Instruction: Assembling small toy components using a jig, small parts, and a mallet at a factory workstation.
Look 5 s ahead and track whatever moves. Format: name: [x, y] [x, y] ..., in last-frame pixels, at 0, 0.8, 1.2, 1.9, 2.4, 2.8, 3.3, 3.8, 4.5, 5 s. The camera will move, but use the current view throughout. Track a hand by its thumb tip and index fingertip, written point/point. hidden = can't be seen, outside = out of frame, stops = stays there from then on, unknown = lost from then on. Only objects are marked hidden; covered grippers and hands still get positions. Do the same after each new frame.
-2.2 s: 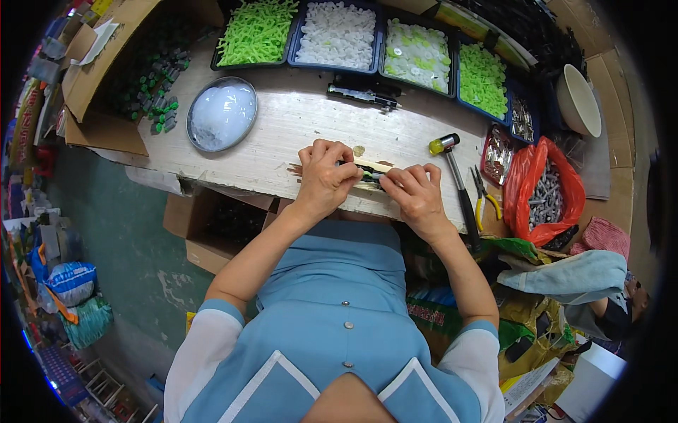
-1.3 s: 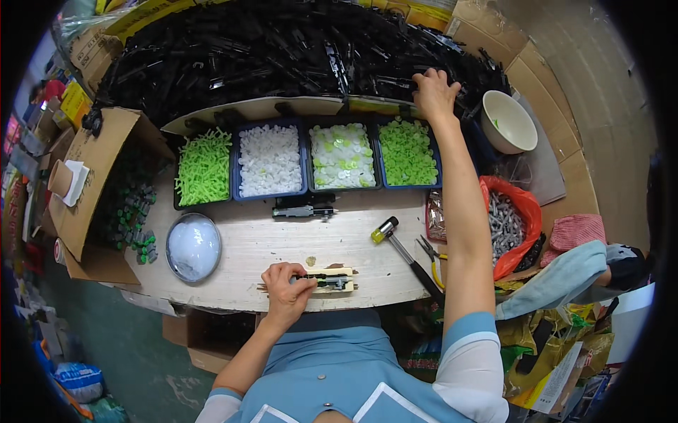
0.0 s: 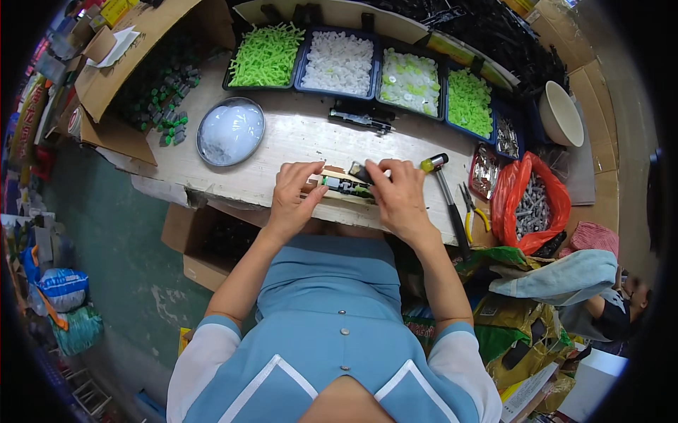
mallet with yellow and black head: [449, 201] [449, 201] [445, 194] [405, 209] [411, 209] [402, 208] [385, 186] [367, 169] [442, 199] [442, 199]
black toy body with green and white mechanism: [343, 185] [343, 185] [343, 185] [343, 185] [343, 185] [343, 185] [343, 185] [343, 185] [365, 145] [361, 131]
black plastic toy cover: [362, 173] [356, 190] [360, 189] [360, 189] [360, 189] [360, 189] [360, 189] [360, 189] [366, 145] [361, 128]
left hand: [325, 189]/[325, 166] [328, 193]/[343, 167] [324, 192]/[354, 189] [327, 192]/[360, 188] [334, 193]/[361, 187] [330, 186]/[354, 174] [330, 191]/[346, 169] [355, 221]/[365, 205] [345, 153]/[353, 145] [273, 129]/[271, 125]
right hand: [376, 189]/[369, 164] [393, 186]/[396, 163] [440, 192]/[445, 182] [401, 211]/[407, 203] [400, 209]/[408, 208] [393, 209]/[401, 208] [377, 180]/[382, 183] [365, 168]/[370, 172] [445, 149]/[445, 139] [422, 8]/[426, 5]

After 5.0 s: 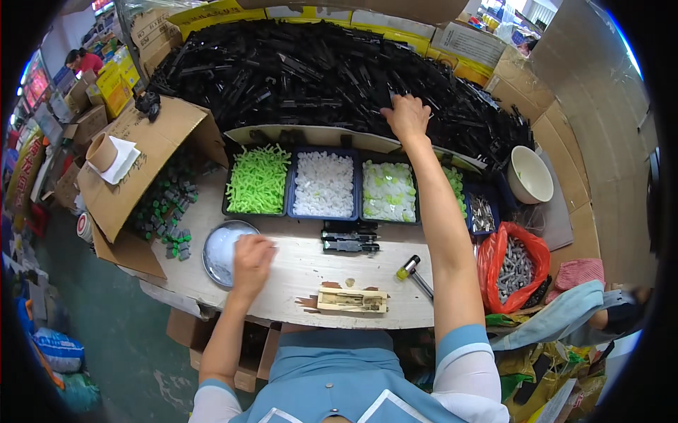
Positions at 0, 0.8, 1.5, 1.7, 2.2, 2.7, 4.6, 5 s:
black plastic toy half shell: hidden [333, 295] [331, 305] [340, 308] [342, 307] [357, 307] stops
small gray and green motor: hidden hidden [191, 275] [278, 288] [326, 294] [328, 293] hidden hidden
left hand: [272, 251]/[270, 248] [192, 264]/[181, 255] [198, 277]/[191, 267] [280, 298]/[277, 285] [329, 294]/[328, 285] [325, 289]/[321, 284] [344, 291]/[348, 282] [345, 296]/[349, 284]
right hand: [392, 110]/[395, 107] [371, 288]/[354, 279] [344, 299]/[339, 288] [354, 289]/[349, 286] [350, 294]/[346, 290] [371, 279]/[367, 275] [365, 291]/[362, 289] [360, 293]/[356, 289]

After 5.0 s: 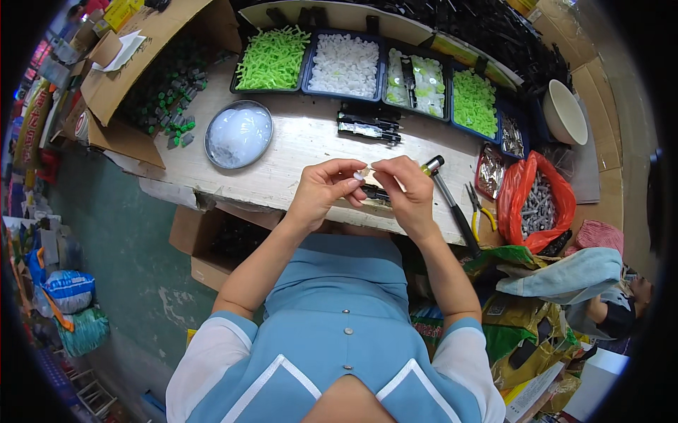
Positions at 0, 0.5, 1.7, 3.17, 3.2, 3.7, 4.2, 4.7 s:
small white plastic gear: [359, 176] [362, 177] hidden [372, 187] [372, 188] [369, 181] hidden hidden
left hand: [358, 181]/[365, 169] [356, 183]/[364, 171] [381, 118]/[379, 115] [368, 188]/[375, 182] [368, 187]/[374, 181] [360, 184]/[363, 175] [351, 200]/[357, 184] [356, 194]/[356, 184]
right hand: [376, 180]/[372, 173] [369, 181]/[371, 177] [416, 171]/[417, 164] [378, 182]/[377, 179] [377, 182]/[376, 178] [376, 190]/[377, 185] [370, 192]/[369, 187] [407, 190]/[407, 184]

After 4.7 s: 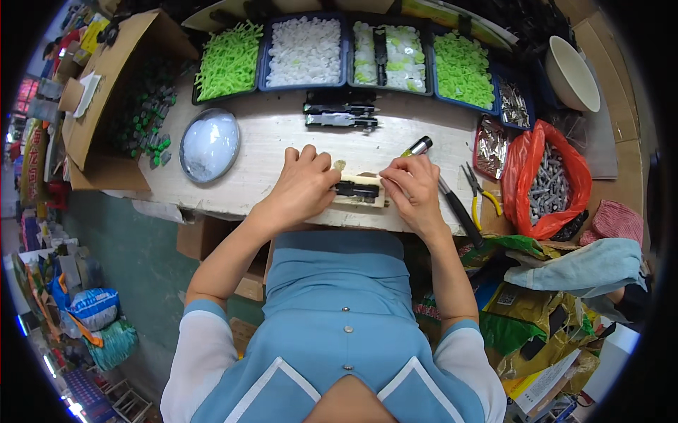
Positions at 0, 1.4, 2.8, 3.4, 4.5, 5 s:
left hand: [332, 192]/[331, 182] [431, 81]/[432, 77] [327, 193]/[331, 188] [326, 190]/[325, 182] [334, 194]/[332, 189] [345, 191]/[346, 184]
right hand: [388, 181]/[387, 175] [494, 160]/[492, 153] [339, 182]/[333, 182] [352, 188]/[348, 184] [349, 191]/[348, 186] [551, 174]/[555, 169]

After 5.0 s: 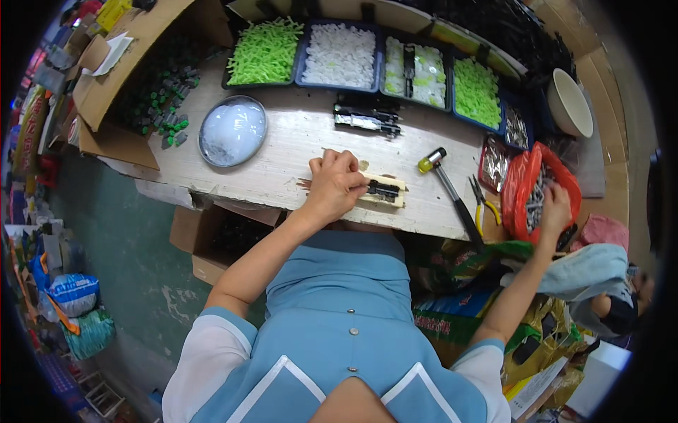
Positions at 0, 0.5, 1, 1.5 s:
thin green plastic lever: hidden hidden [268, 39] [219, 151]
left hand: [365, 192]/[368, 185] [285, 71]/[283, 63] [267, 39]/[266, 39] [212, 155]/[212, 150]
right hand: [546, 194]/[550, 190] [529, 209]/[540, 198] [536, 207]/[541, 203] [548, 192]/[551, 189]

